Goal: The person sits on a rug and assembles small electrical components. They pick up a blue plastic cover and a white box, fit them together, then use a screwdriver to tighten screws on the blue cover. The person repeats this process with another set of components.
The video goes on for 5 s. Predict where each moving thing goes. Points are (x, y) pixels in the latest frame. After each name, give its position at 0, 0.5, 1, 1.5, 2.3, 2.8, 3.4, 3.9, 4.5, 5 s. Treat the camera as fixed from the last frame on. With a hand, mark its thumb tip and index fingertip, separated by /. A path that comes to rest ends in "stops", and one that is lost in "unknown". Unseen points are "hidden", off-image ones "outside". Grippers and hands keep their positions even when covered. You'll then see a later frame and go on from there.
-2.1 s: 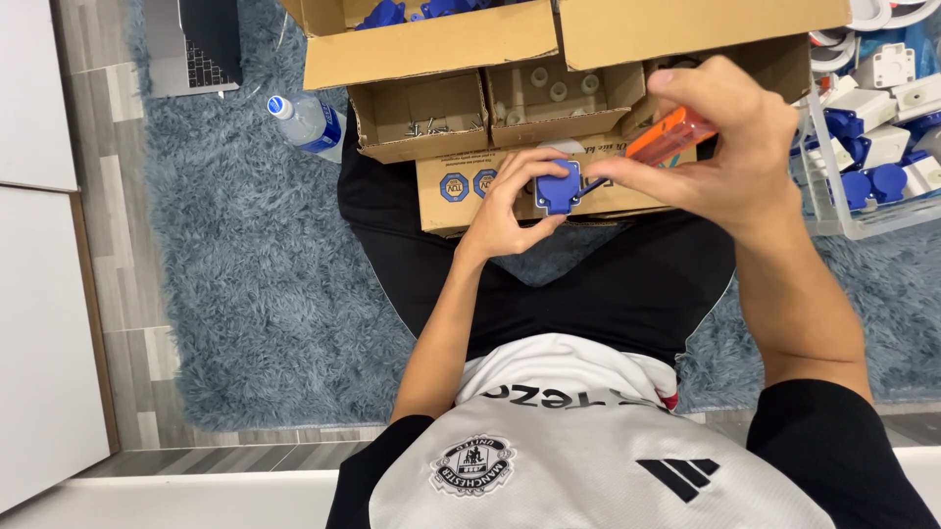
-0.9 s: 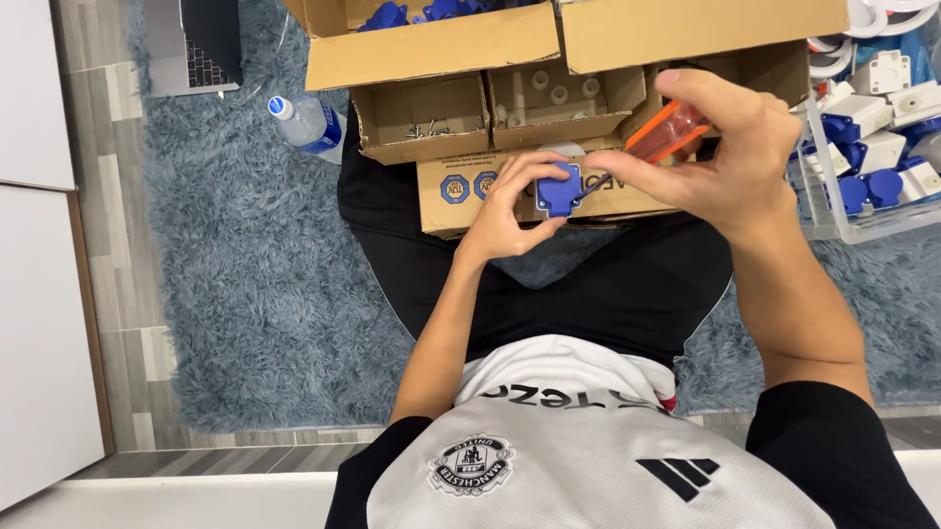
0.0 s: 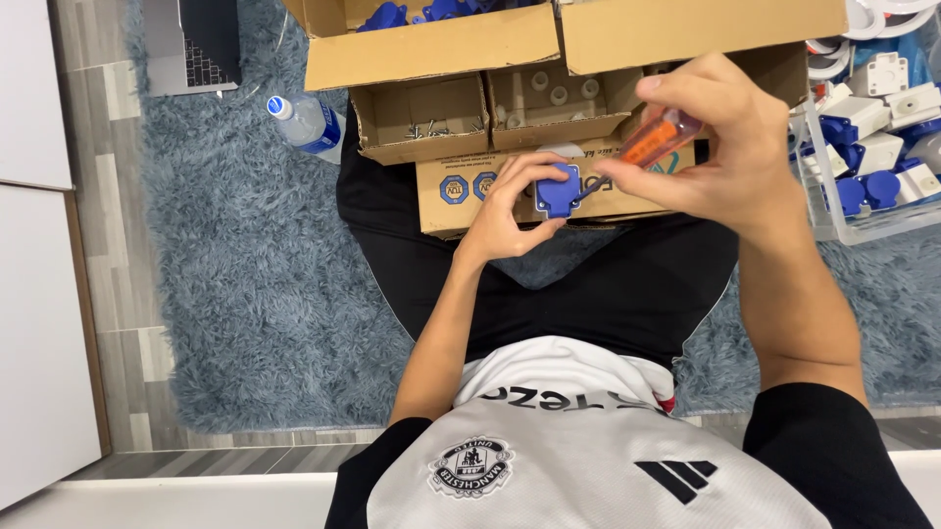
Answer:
orange-handled screwdriver: (632, 157) (631, 158) (628, 164) (630, 164) (627, 159) (623, 166) (620, 163) (617, 161) (620, 159) (614, 170)
right hand: (595, 166)/(646, 91) (621, 155)/(636, 101) (616, 186)/(635, 108) (576, 186)/(640, 100) (598, 170)/(636, 100) (639, 173)/(629, 100) (591, 160)/(630, 101) (623, 171)/(635, 92) (596, 169)/(641, 93) (585, 157)/(637, 115)

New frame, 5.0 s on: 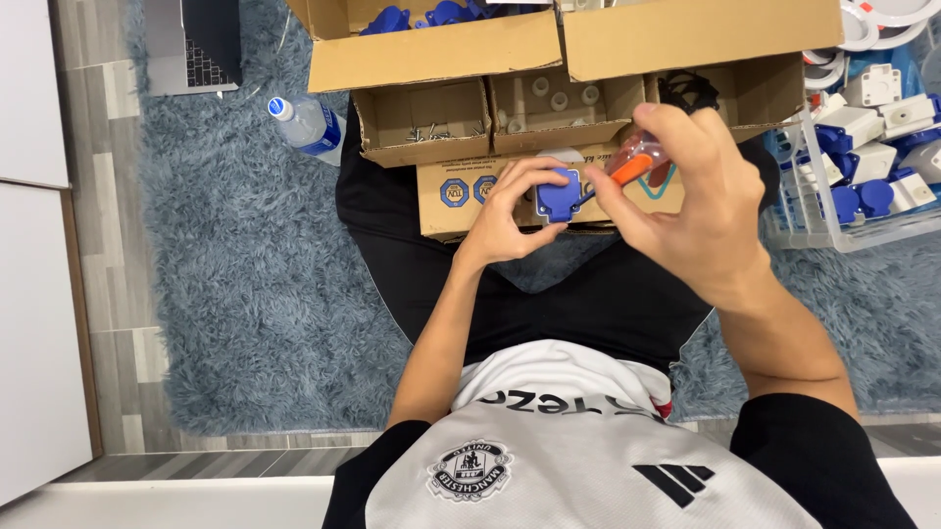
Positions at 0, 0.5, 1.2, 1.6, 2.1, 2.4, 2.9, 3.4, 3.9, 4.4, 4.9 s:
orange-handled screwdriver: (617, 173) (660, 194) (727, 175) (678, 167) (609, 171) (600, 167) (600, 155) stops
white socket box with blue cover: (557, 194) (555, 196) (557, 194) (562, 197) (568, 191) (564, 191) (565, 188) (570, 176) (567, 181) (565, 178) (565, 186)
left hand: (566, 224)/(567, 181) (566, 225)/(565, 182) (579, 230)/(561, 166) (572, 229)/(557, 170) (565, 219)/(546, 163) (565, 220)/(550, 159) (566, 220)/(557, 167) (572, 218)/(550, 145) (566, 212)/(558, 153) (560, 200)/(551, 142) (570, 212)/(554, 144)
right hand: (588, 160)/(641, 119) (647, 195)/(732, 148) (785, 171)/(830, 159) (724, 166)/(749, 152) (640, 180)/(654, 157) (633, 175)/(642, 154) (599, 185)/(592, 149) (581, 199)/(592, 141) (595, 187)/(586, 143) (580, 216)/(587, 157) (575, 218)/(581, 154)

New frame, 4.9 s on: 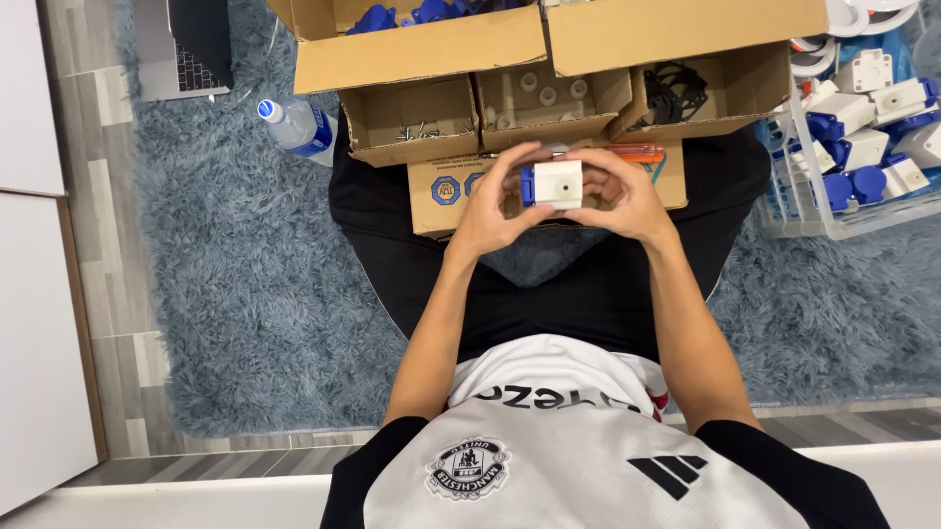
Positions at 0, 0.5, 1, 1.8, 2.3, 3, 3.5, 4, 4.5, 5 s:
right hand: (564, 215)/(568, 151) (568, 207)/(570, 146) (574, 194)/(569, 136) (576, 195)/(575, 138) (580, 206)/(584, 133) (579, 197)/(570, 145) (579, 201)/(580, 135) (569, 205)/(576, 146) stops

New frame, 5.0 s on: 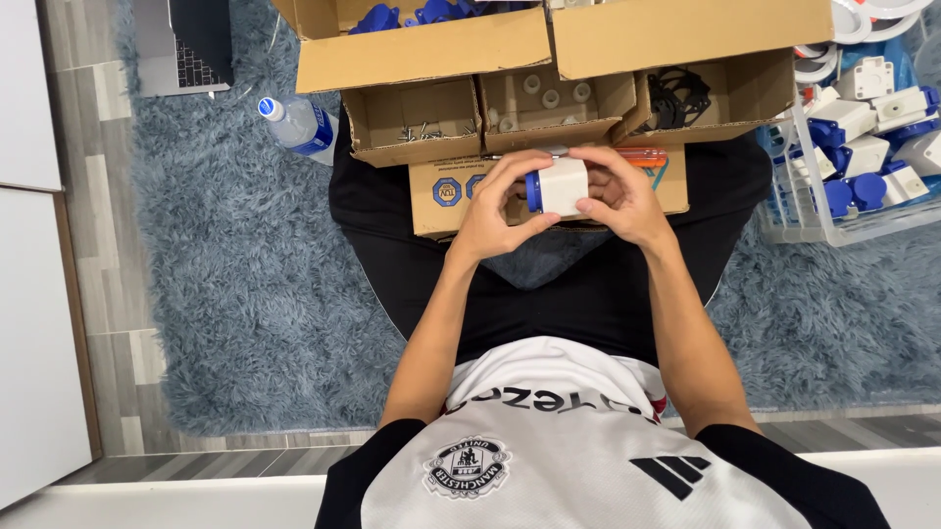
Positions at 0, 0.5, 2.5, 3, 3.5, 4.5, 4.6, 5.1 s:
white socket box with blue cover: (557, 188) (557, 185) (908, 146) stops
left hand: (559, 217)/(551, 160) (560, 218)/(544, 152) (446, 3)/(401, 3) outside outside (548, 218)/(541, 181) stops
right hand: (575, 202)/(574, 148) (581, 196)/(578, 141) (678, 184)/(693, 170) (678, 182)/(696, 168) (845, 114)/(849, 109) (663, 115)/(644, 94) (669, 112)/(661, 98) (676, 87)/(665, 79)

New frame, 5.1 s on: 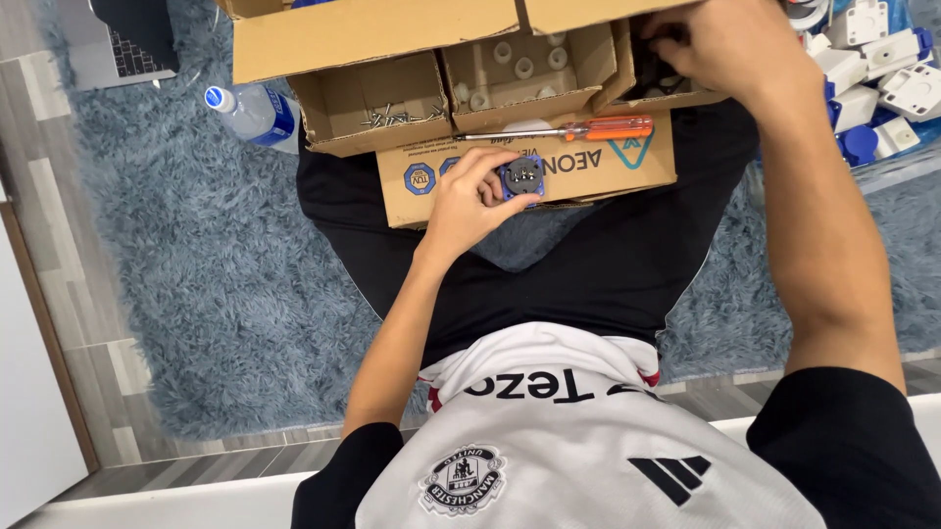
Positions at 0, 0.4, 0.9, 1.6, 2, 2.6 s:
black rubber gasket: hidden (689, 54) (683, 77) (528, 170) (521, 169) (518, 170)
left hand: (536, 200)/(520, 161) (536, 199)/(519, 161) (524, 191)/(508, 153) (516, 190)/(517, 174) (496, 196)/(516, 191) (502, 184)/(509, 184)
right hand: (667, 42)/(655, 34) (691, 46)/(688, 45) (681, 81)/(702, 68) (548, 175)/(549, 158) (546, 177)/(550, 151) (539, 190)/(541, 174)

